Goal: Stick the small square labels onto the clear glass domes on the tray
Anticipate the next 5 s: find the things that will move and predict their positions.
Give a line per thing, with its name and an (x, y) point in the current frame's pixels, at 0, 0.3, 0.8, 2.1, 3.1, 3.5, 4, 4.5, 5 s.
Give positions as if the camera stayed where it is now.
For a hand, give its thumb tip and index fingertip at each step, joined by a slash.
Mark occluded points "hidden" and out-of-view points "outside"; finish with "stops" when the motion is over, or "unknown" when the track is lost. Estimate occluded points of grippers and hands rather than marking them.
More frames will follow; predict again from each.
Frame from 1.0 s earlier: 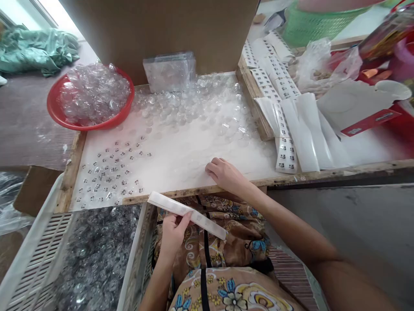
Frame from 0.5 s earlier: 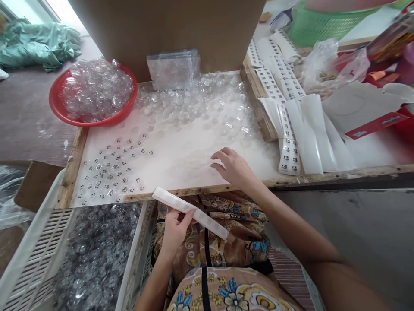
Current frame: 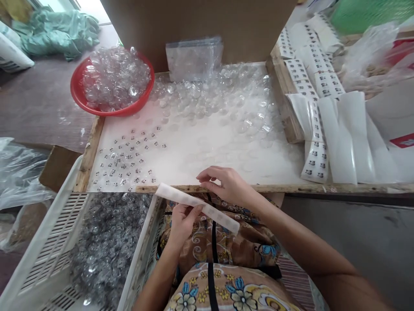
white label backing strip: (198, 206) (187, 225) (181, 253) (148, 201) (140, 207) (140, 208) (140, 207) (143, 207) (144, 208)
small square printed label: hidden hidden hidden hidden hidden hidden hidden (198, 173) (187, 174)
left hand: (202, 205)/(203, 205) (177, 224)/(181, 224) (175, 219)/(176, 219) (162, 196)/(164, 188) (153, 200)/(157, 194) (153, 201)/(157, 194) (157, 200)/(161, 193) stops
right hand: (205, 182)/(199, 181) (208, 186)/(205, 184) (201, 185)/(185, 184) (190, 183)/(187, 185) (184, 168)/(186, 169) (179, 167)/(175, 164) (173, 193)/(172, 197) (197, 172)/(200, 173) (187, 170)/(183, 170)

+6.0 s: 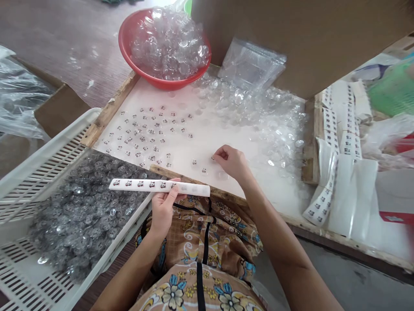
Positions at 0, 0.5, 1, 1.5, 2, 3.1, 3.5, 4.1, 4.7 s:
white label backing strip: (159, 186) (161, 188) (171, 186) (174, 187) (175, 188) stops
small square printed label: (213, 158) (208, 156) (203, 153) stops
small square printed label: hidden hidden hidden (227, 174) (212, 171) (215, 174) (216, 175) (216, 173) (208, 165)
left hand: (177, 187)/(179, 181) (179, 188)/(179, 178) (179, 187)/(188, 181) (178, 187)/(187, 183) (180, 188)/(188, 182) (181, 188)/(191, 185) stops
right hand: (216, 157)/(216, 158) (207, 154)/(205, 146) (193, 189)/(188, 191) (229, 172)/(230, 175) (216, 172)/(213, 174) (219, 173)/(217, 177) (217, 175)/(219, 177) (218, 175)/(219, 176) (213, 162)/(209, 159)

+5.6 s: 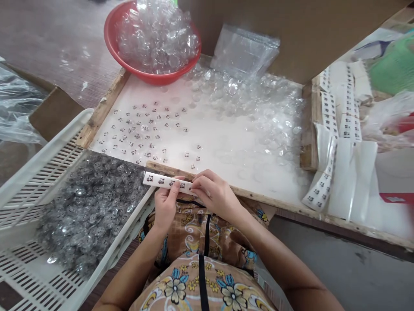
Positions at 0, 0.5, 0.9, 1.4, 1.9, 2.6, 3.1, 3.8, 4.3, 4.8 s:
white label backing strip: (184, 186) (187, 186) (186, 187) (183, 186) (186, 185) (189, 186) (191, 187) (182, 185) (191, 190) (190, 188)
small square printed label: hidden (221, 152) (210, 153) (202, 154) stops
small square printed label: hidden hidden hidden hidden hidden (228, 146) (213, 150) stops
left hand: (178, 183)/(182, 177) (177, 181)/(183, 178) (178, 181)/(182, 177) (177, 181)/(181, 171) (179, 181)/(186, 173) (175, 180)/(183, 174) (176, 181)/(184, 175) (196, 191)/(192, 186) (194, 189)/(191, 176) (193, 188)/(189, 175)
right hand: (194, 189)/(192, 191) (225, 151)/(226, 153) (214, 153)/(213, 154) (187, 184)/(184, 183) (190, 182)/(188, 187) (231, 145)/(233, 147) (217, 149)/(214, 144) (184, 183)/(181, 184) (229, 134)/(232, 136) (226, 137)/(229, 137)

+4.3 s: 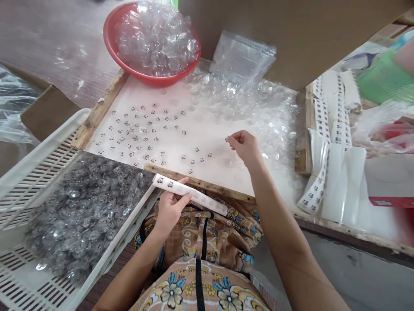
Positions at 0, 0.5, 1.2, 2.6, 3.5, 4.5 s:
white label backing strip: (190, 194) (189, 191) (175, 186) (194, 196) (195, 198) (196, 201)
small square printed label: (226, 140) (223, 141) (204, 143) stops
left hand: (193, 193)/(189, 179) (192, 191)/(188, 178) (196, 194)/(193, 194) (197, 194)/(195, 189) (200, 198)/(198, 192) (195, 198)/(193, 192)
right hand: (228, 137)/(231, 139) (225, 140)/(227, 140) (174, 178)/(175, 176) (217, 161)/(214, 159) (231, 156)/(233, 157) (203, 157)/(201, 152)

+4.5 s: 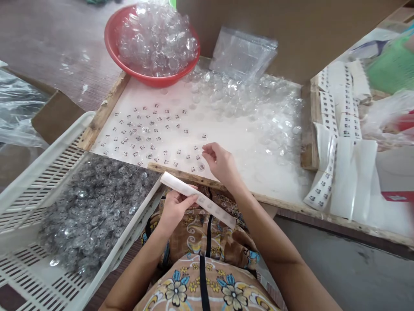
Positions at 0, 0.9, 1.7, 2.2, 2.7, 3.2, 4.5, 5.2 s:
white label backing strip: (199, 198) (206, 181) (381, 160) (365, 172) stops
white label backing strip: hidden hidden (226, 188) (211, 176) (192, 182) (189, 182) (192, 180) (196, 180)
small square printed label: hidden hidden hidden hidden hidden (294, 167) (267, 168) (267, 168)
left hand: (198, 195)/(196, 189) (216, 190)/(211, 179) (230, 188)/(222, 182) (220, 179)/(211, 171) (216, 183)/(211, 176) (213, 182)/(210, 176) (217, 181)/(211, 176) (220, 183)/(214, 176)
right hand: (205, 154)/(202, 150) (220, 186)/(218, 191) (360, 166)/(371, 162) (245, 187)/(240, 187) (238, 187)/(236, 184) (264, 169)/(262, 171) (255, 176)/(252, 174) (264, 173)/(262, 175)

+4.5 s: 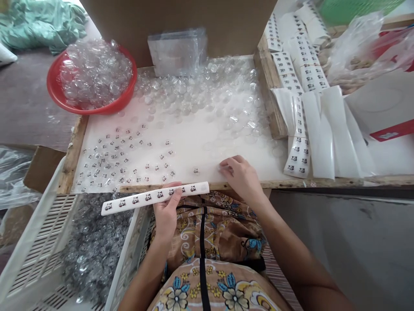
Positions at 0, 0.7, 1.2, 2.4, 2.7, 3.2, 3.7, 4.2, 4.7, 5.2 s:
white label backing strip: (155, 196) (158, 196) (157, 197) (160, 195) (164, 195) (165, 194) (165, 194) (168, 193) (168, 193) (165, 194)
small square printed label: hidden (217, 166) (206, 169) (200, 172) stops
small square printed label: hidden hidden hidden hidden (216, 153) (212, 156) (204, 166) stops
small square printed label: hidden hidden hidden hidden hidden hidden hidden (208, 143) (205, 147) (194, 163)
right hand: (224, 168)/(222, 168) (220, 167)/(220, 169) (209, 168)/(209, 169) (189, 189)/(185, 190) (215, 155)/(216, 158) (216, 155)/(213, 157) (187, 183)/(183, 182) (209, 144)/(210, 146) (209, 147)/(206, 148) (179, 188)/(175, 185)

